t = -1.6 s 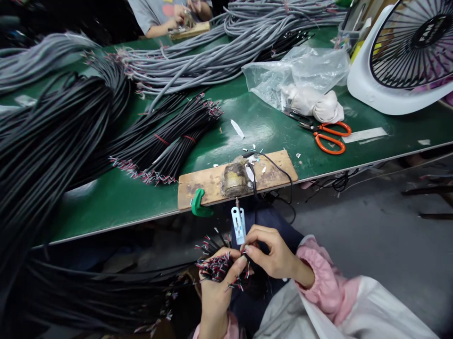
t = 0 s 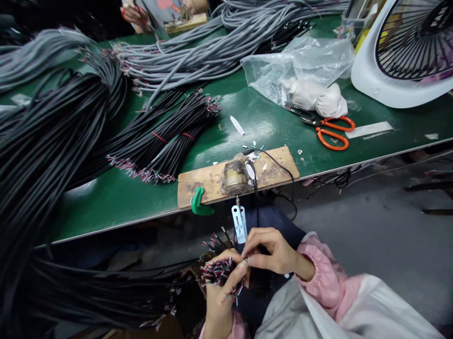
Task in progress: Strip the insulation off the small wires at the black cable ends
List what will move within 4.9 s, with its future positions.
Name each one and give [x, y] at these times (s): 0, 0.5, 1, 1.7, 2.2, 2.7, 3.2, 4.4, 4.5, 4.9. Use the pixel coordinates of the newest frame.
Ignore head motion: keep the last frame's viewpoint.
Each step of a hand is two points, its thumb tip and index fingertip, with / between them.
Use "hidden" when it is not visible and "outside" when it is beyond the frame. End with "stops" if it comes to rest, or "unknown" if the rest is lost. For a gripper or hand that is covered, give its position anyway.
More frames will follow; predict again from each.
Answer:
bundle of black cables with red and white wire ends: [219, 271] [209, 276] [210, 275] [211, 278] [206, 268] [208, 265] [211, 261] [228, 273] [227, 275] [226, 277]
left hand: [245, 259]/[243, 271] [237, 261]/[236, 274] [240, 264]/[235, 272] [248, 265]/[243, 272] [243, 249]/[238, 256] [245, 247]/[240, 256] [245, 247]/[240, 254] [249, 259]/[244, 267] [248, 261]/[245, 270] [248, 264]/[244, 272]
right hand: [246, 263]/[241, 261] [245, 257]/[242, 261] [242, 275]/[237, 262] [249, 221]/[245, 231] [242, 207]/[230, 228] [244, 206]/[231, 229] [245, 207]/[232, 229] [246, 253]/[248, 258] [247, 254]/[248, 260] [249, 258]/[245, 259]

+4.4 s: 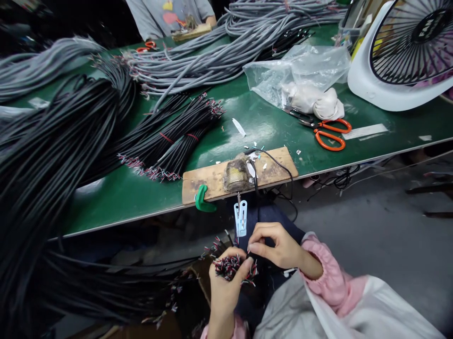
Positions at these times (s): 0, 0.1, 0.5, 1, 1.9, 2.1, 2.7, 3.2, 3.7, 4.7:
bundle of black cables with red and white wire ends: [229, 266] [228, 268] [227, 270] [231, 270] [228, 269] [223, 269] [233, 273] [223, 273] [220, 274] [227, 273]
left hand: [249, 255]/[245, 263] [249, 257]/[245, 265] [248, 259]/[244, 268] [254, 261]/[250, 271] [250, 261]/[246, 268] [246, 260]/[242, 266] [257, 264]/[252, 272] [250, 260]/[246, 266] [247, 258]/[244, 268] [251, 258]/[247, 266]
right hand: [246, 247]/[248, 253] [247, 248]/[248, 255] [249, 251]/[245, 254] [247, 251]/[252, 258] [248, 246]/[253, 256] [249, 249]/[246, 254] [243, 252]/[257, 261] [249, 251]/[249, 256] stops

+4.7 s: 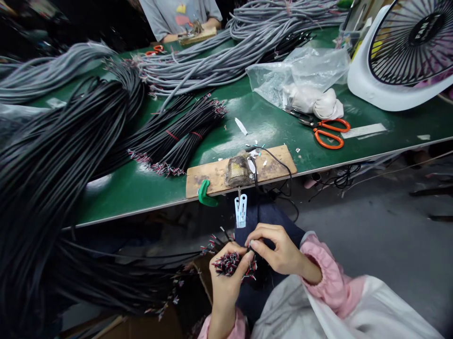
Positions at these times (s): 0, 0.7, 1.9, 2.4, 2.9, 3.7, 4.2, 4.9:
bundle of black cables with red and white wire ends: [226, 264] [225, 265] [227, 276] [222, 281] [219, 265] [221, 257] [221, 260] [221, 264]
left hand: [251, 251]/[246, 259] [249, 253]/[245, 260] [251, 261]/[248, 267] [250, 266]/[246, 274] [245, 253]/[242, 261] [245, 247]/[241, 254] [245, 250]/[241, 258] [245, 251]/[240, 260]
right hand: [250, 242]/[246, 249] [248, 245]/[250, 251] [253, 254]/[250, 260] [250, 255]/[245, 261] [250, 245]/[242, 246] [245, 239]/[239, 238] [245, 243]/[239, 240] [244, 244]/[237, 243]

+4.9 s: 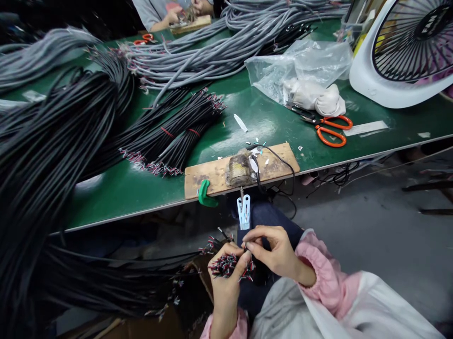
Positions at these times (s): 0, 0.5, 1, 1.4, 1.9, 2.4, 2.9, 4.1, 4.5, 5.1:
right hand: [247, 245]/[240, 244] [250, 240]/[244, 238] [242, 248]/[246, 250] [246, 251]/[250, 255] [253, 245]/[250, 252] [260, 240]/[255, 244] [257, 243]/[251, 246] [252, 249]/[249, 253] [249, 246]/[245, 243] [250, 244]/[248, 252]

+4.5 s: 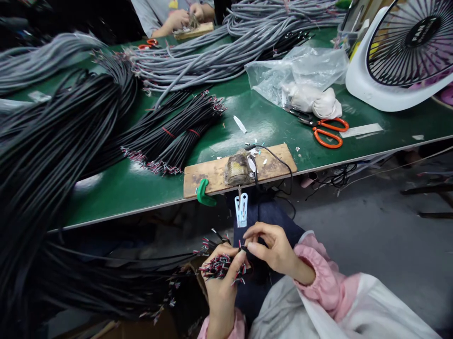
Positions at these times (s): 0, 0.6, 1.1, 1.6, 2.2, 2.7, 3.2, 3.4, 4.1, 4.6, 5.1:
bundle of black cables with red and white wire ends: [217, 266] [218, 264] [218, 265] [216, 263] [219, 263] [218, 268] [218, 264] [218, 265] [216, 259] stops
left hand: [244, 251]/[242, 260] [245, 247]/[243, 258] [245, 247]/[244, 257] [244, 247]/[240, 256] [245, 247]/[243, 253] [245, 253]/[247, 257] [248, 251]/[248, 259] [250, 254]/[249, 259] [245, 246]/[241, 250] [245, 247]/[241, 255] [244, 245]/[245, 254]
right hand: [246, 244]/[243, 242] [247, 242]/[244, 251] [243, 242]/[242, 246] [245, 242]/[247, 249] [246, 241]/[246, 250] [245, 245]/[247, 251] [245, 249]/[247, 249] [250, 250]/[248, 253] [245, 240]/[240, 239] [244, 246]/[241, 240] [243, 244]/[245, 247]

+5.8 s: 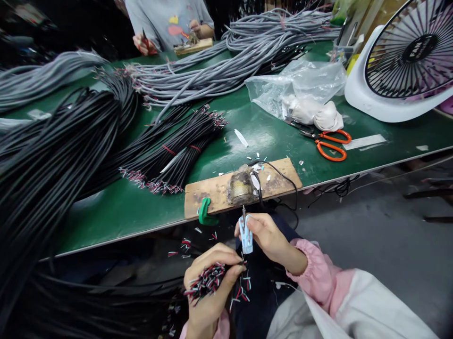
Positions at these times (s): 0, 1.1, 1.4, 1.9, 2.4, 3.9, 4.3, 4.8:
bundle of black cables with red and white wire ends: [206, 282] [217, 278] [220, 292] [226, 297] [229, 298] [226, 301] [228, 298] [230, 295]
left hand: [241, 260]/[240, 268] [249, 260]/[247, 269] [251, 272]/[252, 282] [253, 281]/[253, 290] [255, 285]/[252, 291] [253, 280]/[250, 297] [254, 280]/[250, 297] [256, 278]/[250, 293]
right hand: [245, 219]/[234, 239] [258, 228]/[249, 250] [259, 264]/[252, 269] [256, 281]/[250, 282] [256, 281]/[254, 284] [256, 274]/[263, 290] [257, 273]/[262, 285] [257, 270]/[265, 284]

